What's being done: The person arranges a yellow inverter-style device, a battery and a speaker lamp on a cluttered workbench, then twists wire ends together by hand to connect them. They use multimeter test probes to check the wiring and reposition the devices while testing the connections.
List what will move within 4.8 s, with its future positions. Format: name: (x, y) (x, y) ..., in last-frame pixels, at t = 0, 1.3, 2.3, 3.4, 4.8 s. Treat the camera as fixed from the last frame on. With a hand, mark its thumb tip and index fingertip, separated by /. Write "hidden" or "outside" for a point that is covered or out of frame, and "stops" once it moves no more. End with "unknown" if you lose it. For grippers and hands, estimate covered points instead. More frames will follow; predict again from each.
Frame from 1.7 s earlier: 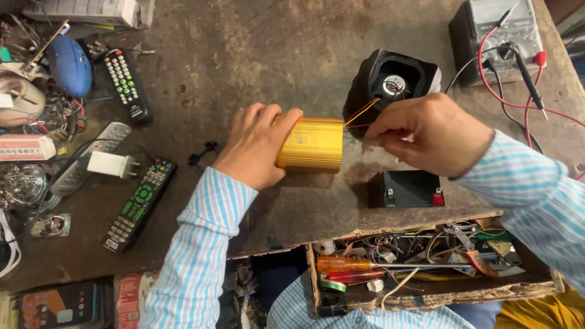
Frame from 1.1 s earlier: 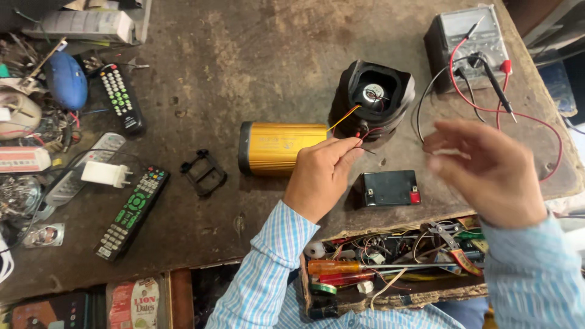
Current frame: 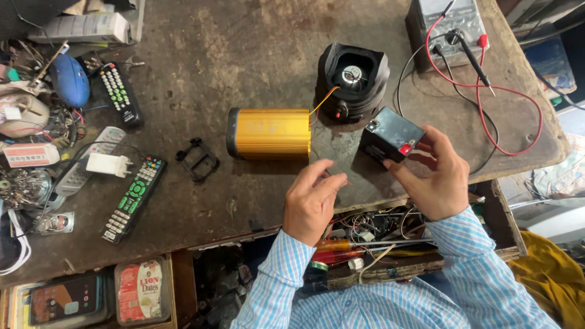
right hand: (390, 163)/(418, 128) (401, 161)/(413, 107) (351, 202)/(362, 209) (363, 189)/(377, 182) (393, 170)/(432, 151)

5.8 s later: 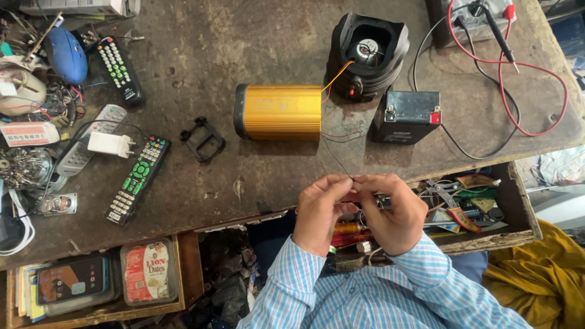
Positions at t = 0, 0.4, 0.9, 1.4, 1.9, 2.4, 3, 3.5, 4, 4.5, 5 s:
thin red and black wires: (338, 160) (335, 156) (335, 157) (334, 158) (335, 159) (338, 160) (336, 161) (334, 159) (335, 155) (336, 145) (339, 150)
left hand: (346, 181)/(353, 182) (347, 175)/(351, 179) (349, 179)/(352, 180) (351, 182)/(351, 189) (353, 178)/(356, 186) (357, 183)/(358, 189) (350, 181)/(354, 185) (347, 180)/(347, 186) (333, 177)/(334, 181) (347, 173)/(354, 160) (359, 177)/(362, 170)
right hand: (361, 186)/(369, 182) (364, 196)/(376, 186) (360, 192)/(363, 182) (362, 193)/(363, 186) (363, 195)/(388, 199) (361, 193)/(376, 205) (366, 196)/(386, 205) (372, 170)/(375, 156) (367, 165)/(363, 156) (373, 177)/(382, 169) (382, 186)/(395, 182)

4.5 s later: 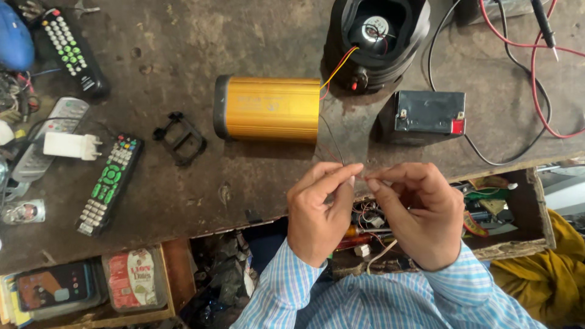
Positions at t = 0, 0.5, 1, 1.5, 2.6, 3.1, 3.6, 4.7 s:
left hand: (348, 179)/(356, 165) (361, 185)/(365, 177) (353, 185)/(352, 183) (351, 185)/(351, 183) (351, 185)/(353, 185) (356, 185)/(357, 184) (354, 183)/(357, 184) (329, 189)/(301, 224)
right hand: (377, 183)/(388, 174) (385, 188)/(400, 183) (373, 195)/(396, 208) (390, 180)/(407, 188) (363, 196)/(394, 213) (374, 191)/(389, 182) (369, 194)/(398, 218) (433, 171)/(454, 201)

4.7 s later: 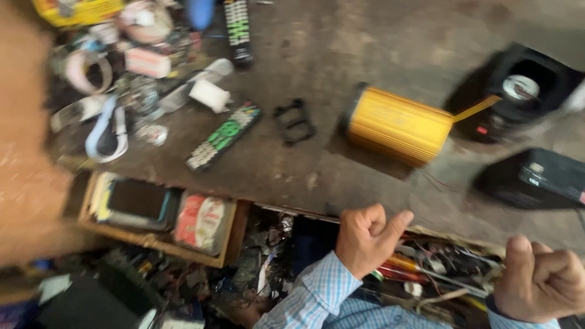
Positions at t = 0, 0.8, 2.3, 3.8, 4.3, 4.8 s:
white charger with black cable: (210, 95) (210, 95) hidden (394, 198) (208, 201) (25, 204)
left hand: (408, 217)/(368, 237) (168, 93)/(161, 64) outside/(52, 202) (351, 169)/(403, 175) unknown
right hand: (521, 242)/(535, 280) (508, 194)/(522, 223) (517, 214)/(539, 254) outside/(384, 302) unknown

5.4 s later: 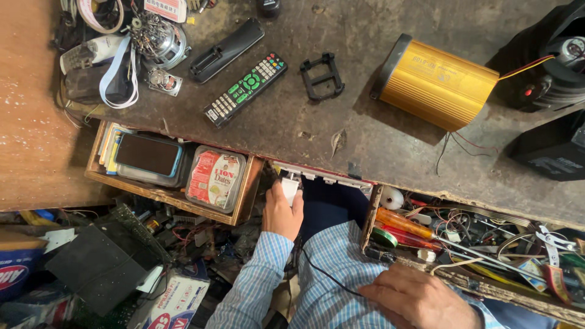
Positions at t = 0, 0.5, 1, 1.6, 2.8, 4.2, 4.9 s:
yellow ribbed lamp body: (436, 83) (436, 83) (436, 83) (436, 83) (453, 96) stops
left hand: (300, 195)/(278, 181) (303, 196)/(281, 184) (303, 184)/(282, 174) (299, 188)/(312, 178) (372, 118)/(376, 130) (387, 95)/(388, 89) (394, 96)/(387, 95)
right hand: (384, 311)/(366, 287) (384, 314)/(365, 290) (395, 299)/(372, 276) (400, 298)/(388, 265) (430, 142)/(429, 57) (421, 140)/(423, 56) (418, 138)/(420, 57)

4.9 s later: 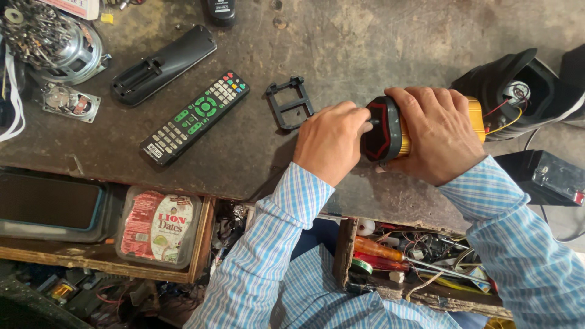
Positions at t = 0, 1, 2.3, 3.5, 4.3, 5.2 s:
yellow ribbed lamp body: (422, 128) (466, 139) stops
black battery with red terminal: (543, 178) (543, 178) (506, 204) (479, 198) (461, 192) (427, 196)
black round lamp head: (516, 94) (516, 94) (472, 104) (524, 87) (484, 79) (502, 85)
left hand: (366, 127)/(360, 125) (411, 171)/(414, 148) (508, 105)/(484, 40) (521, 113)/(514, 46) (498, 86)/(428, 46) (506, 99)/(486, 30)
right hand: (386, 166)/(390, 89) (513, 217)/(575, 190) (459, 223)/(496, 193) (460, 221)/(500, 194) (458, 220)/(494, 191) (476, 135)/(471, 129)

